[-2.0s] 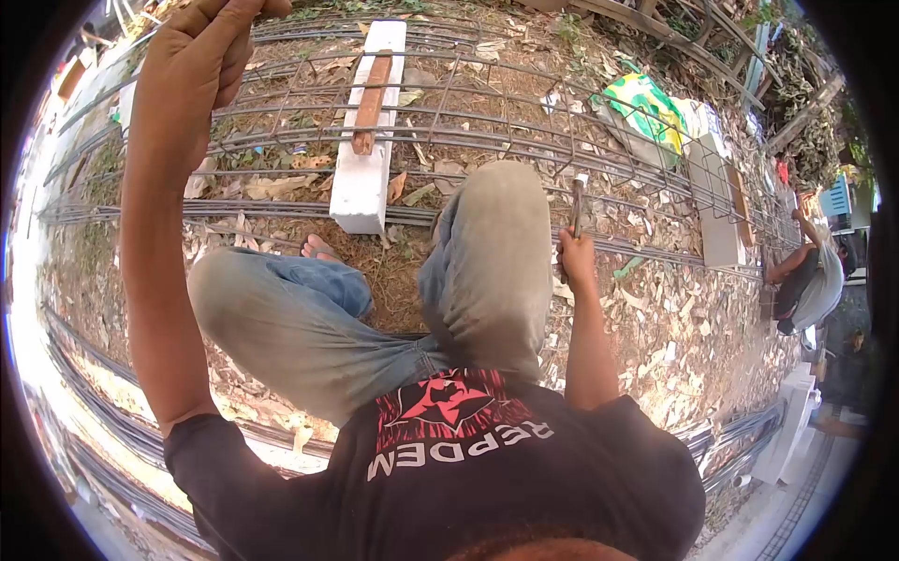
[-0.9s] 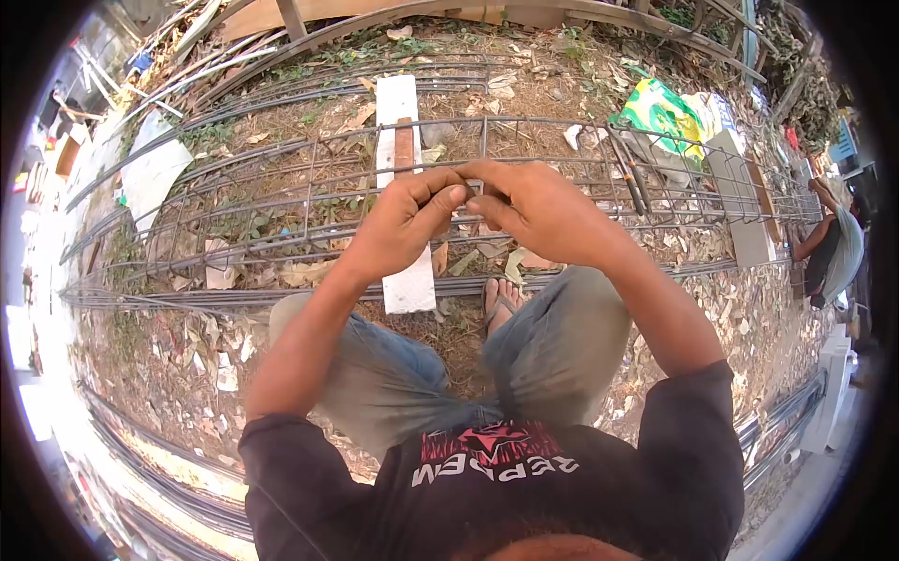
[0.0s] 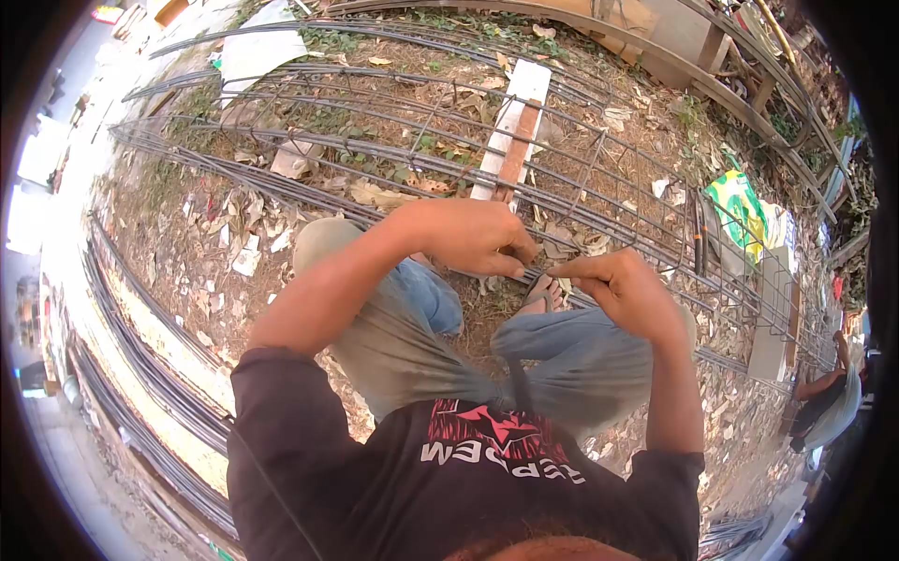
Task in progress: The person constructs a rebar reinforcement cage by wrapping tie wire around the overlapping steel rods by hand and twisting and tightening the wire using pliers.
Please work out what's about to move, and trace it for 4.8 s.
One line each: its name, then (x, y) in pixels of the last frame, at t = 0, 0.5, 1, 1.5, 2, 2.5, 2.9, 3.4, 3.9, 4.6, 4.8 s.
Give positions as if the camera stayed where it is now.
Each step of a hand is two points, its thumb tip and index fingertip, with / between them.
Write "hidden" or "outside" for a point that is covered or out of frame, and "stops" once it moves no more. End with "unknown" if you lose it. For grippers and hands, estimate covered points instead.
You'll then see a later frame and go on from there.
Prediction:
thin piece of tie wire: (539, 271) (505, 229) (491, 220) (472, 221) (478, 189) (481, 188) (483, 186) (490, 178) (510, 173) (513, 162) (503, 166)
left hand: (516, 263)/(516, 256) (458, 171)/(455, 160) (480, 184)/(474, 180) (483, 186)/(467, 170) (482, 187)/(472, 173) stops
right hand: (584, 272)/(563, 259) (519, 238)/(506, 234) (507, 240)/(495, 238) (482, 237)/(468, 235) (478, 191)/(471, 191) (476, 192)/(468, 196) (499, 185)/(498, 184) (506, 176)/(504, 170) (534, 172)/(537, 167) (540, 148)/(544, 150) (517, 135)/(515, 142)

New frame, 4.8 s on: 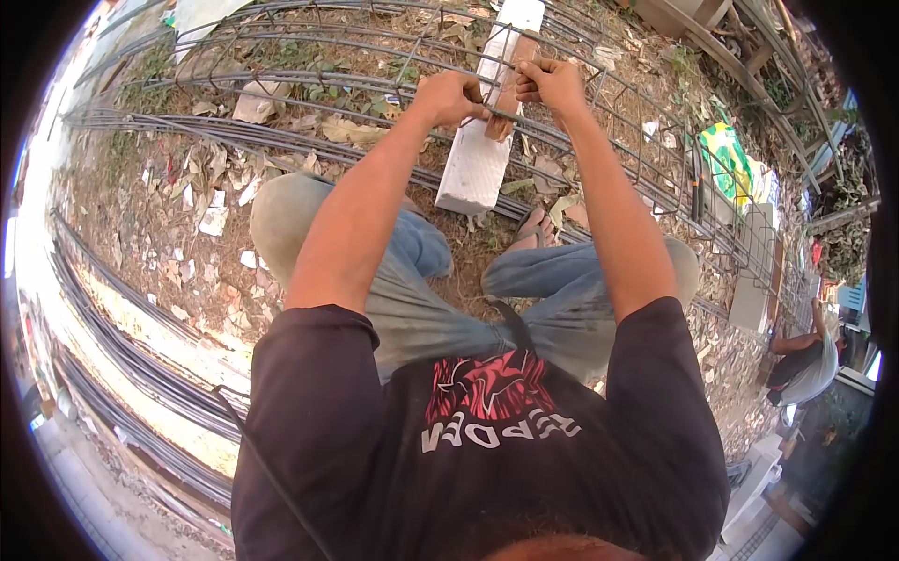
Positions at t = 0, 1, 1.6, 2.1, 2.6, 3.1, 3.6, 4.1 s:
thin piece of tie wire: (503, 95) (488, 109) (481, 126) (483, 125) (484, 147) (485, 146) (473, 139) (487, 109)
right hand: (520, 64)/(517, 71) (488, 103)/(492, 105) (453, 156)/(474, 136) (461, 153)/(479, 129) (474, 181)/(484, 184) (505, 129)/(511, 126) (500, 106)/(503, 99) (500, 110)/(497, 105)

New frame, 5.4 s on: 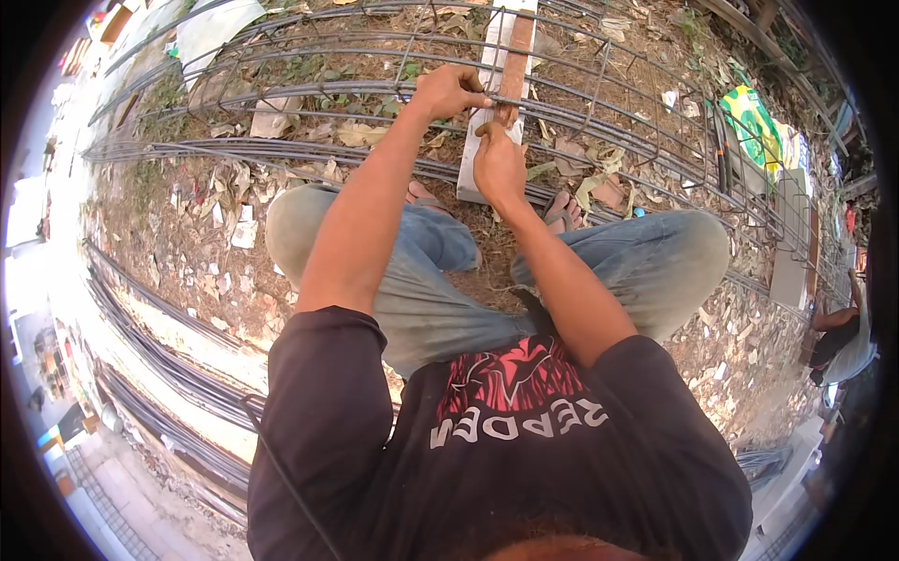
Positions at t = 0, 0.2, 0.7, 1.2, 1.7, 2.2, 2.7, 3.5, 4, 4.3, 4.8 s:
metal pliers with orange-banded handle: (722, 154) (722, 154) (722, 154) (722, 154) (722, 154) (722, 154) (722, 154) (727, 137) (621, 87) (541, 68) (520, 69)
thin piece of tie wire: (490, 116) (487, 119) (472, 119) (481, 121) (487, 105) (486, 106) (490, 106) (480, 103) (501, 94) (481, 95) (482, 103)
left hand: (488, 106)/(475, 94) (490, 107)/(475, 97) (487, 106)/(473, 95) (489, 105)/(475, 94) (483, 112)/(484, 94) (484, 103)/(485, 94) (486, 102)/(483, 96) (471, 119)/(464, 108) (511, 90)/(498, 86) (473, 55)/(468, 64) (469, 105)/(466, 106)
right hand: (487, 136)/(485, 136) (483, 148)/(485, 148) (456, 147)/(458, 150) (479, 157)/(479, 160) (493, 88)/(495, 86) (508, 116)/(510, 116) (490, 119)/(501, 123) (724, 164)/(730, 144) (668, 110)/(658, 92) (590, 77)/(576, 54) (574, 68)/(552, 41)

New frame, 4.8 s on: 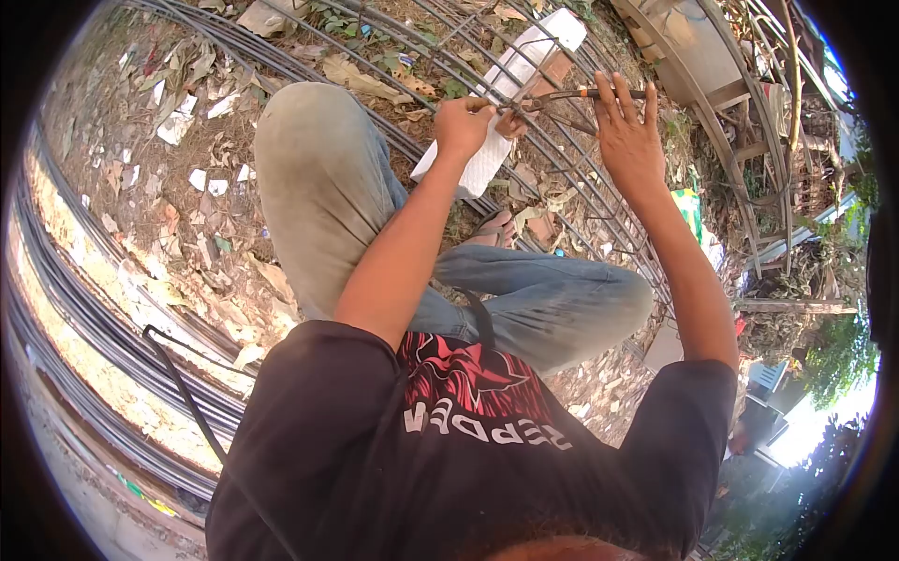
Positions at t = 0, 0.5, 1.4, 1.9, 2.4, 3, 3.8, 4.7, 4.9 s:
metal pliers with orange-banded handle: (573, 105) (560, 111) (540, 152) (558, 155) (560, 130) (559, 106) (558, 110) (569, 130) (558, 106)
left hand: (490, 102)/(483, 101) (500, 110)/(492, 108) (480, 123)/(495, 105) stops
right hand: (607, 127)/(602, 97) (602, 130)/(595, 112) (541, 190)/(560, 166) (554, 175)/(569, 176) (575, 148)/(590, 161) (586, 121)/(594, 102) (581, 114)/(597, 112) (583, 152)/(602, 150) (585, 111)/(593, 101)

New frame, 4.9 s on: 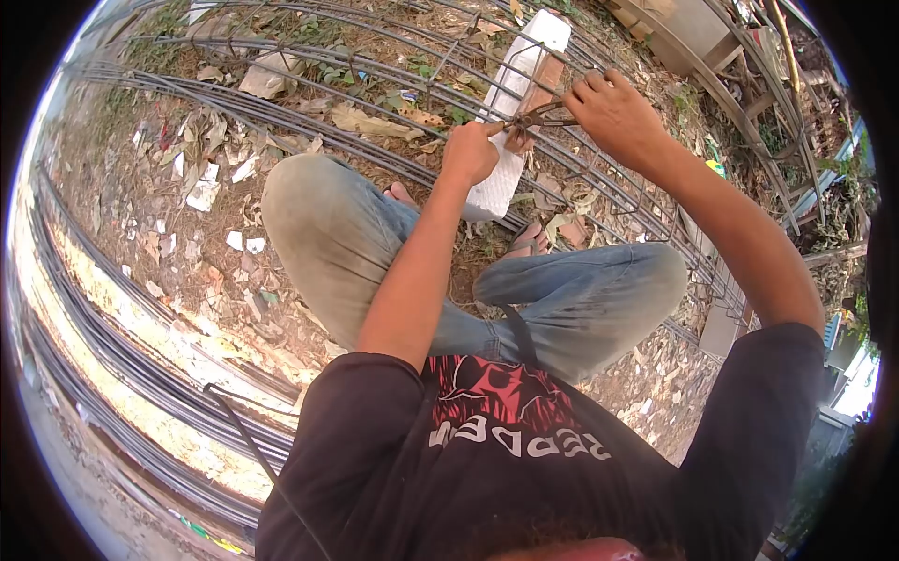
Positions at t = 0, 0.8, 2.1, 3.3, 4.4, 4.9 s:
metal pliers with orange-banded handle: (555, 114) (588, 203) (698, 220) (698, 220) (685, 216) (695, 223)
rectangular steel rebar stirrup: hidden (633, 142) (606, 134) (591, 130) stops
left hand: (484, 151)/(502, 128) (565, 114)/(584, 125) (586, 172)/(560, 186) (582, 185)/(564, 183) (560, 173)/(566, 179) (557, 169)/(563, 175)
right hand: (580, 113)/(585, 101) (619, 228)/(589, 230) (682, 165)/(686, 164) (598, 125)/(600, 138) (671, 210)/(683, 228) (695, 212)/(692, 216)

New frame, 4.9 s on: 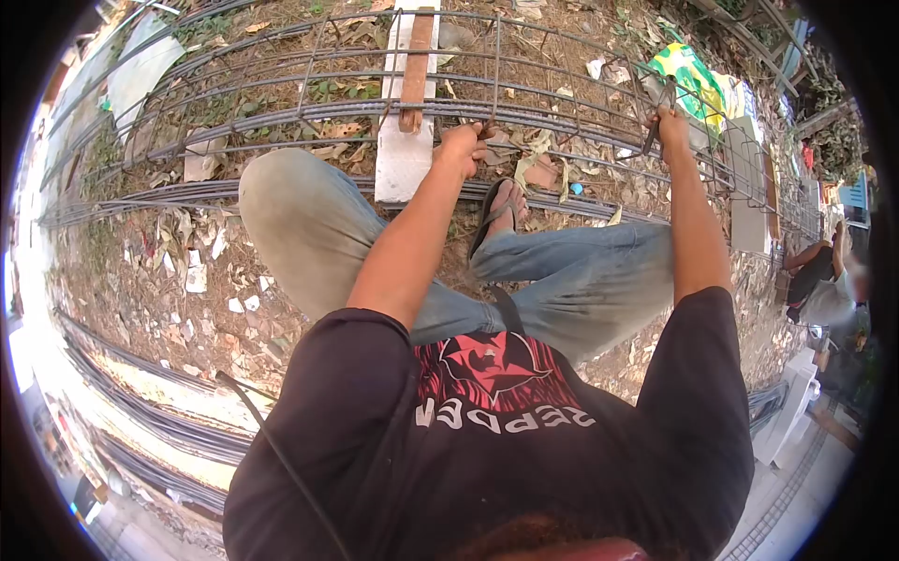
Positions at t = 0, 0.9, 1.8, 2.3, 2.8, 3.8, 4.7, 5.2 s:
metal pliers with orange-banded handle: (659, 118) (513, 143) (521, 141) (521, 110) (610, 95) (613, 112) stops
thin piece of tie wire: hidden hidden hidden hidden hidden (509, 165) (469, 164) (475, 133)
left hand: (477, 123)/(487, 126) (470, 123)/(480, 126) (470, 124)/(477, 124) (472, 124)/(478, 125) (483, 136)/(501, 153) (508, 130)/(506, 131) (487, 110)/(472, 92) (488, 101)/(466, 97)
right hand: (660, 105)/(659, 111) (504, 144)/(512, 135) (540, 153)/(548, 134) (540, 128)/(549, 109) (606, 102)/(628, 98) (514, 181)/(500, 185) (484, 180)/(473, 171) (479, 140)/(467, 139)

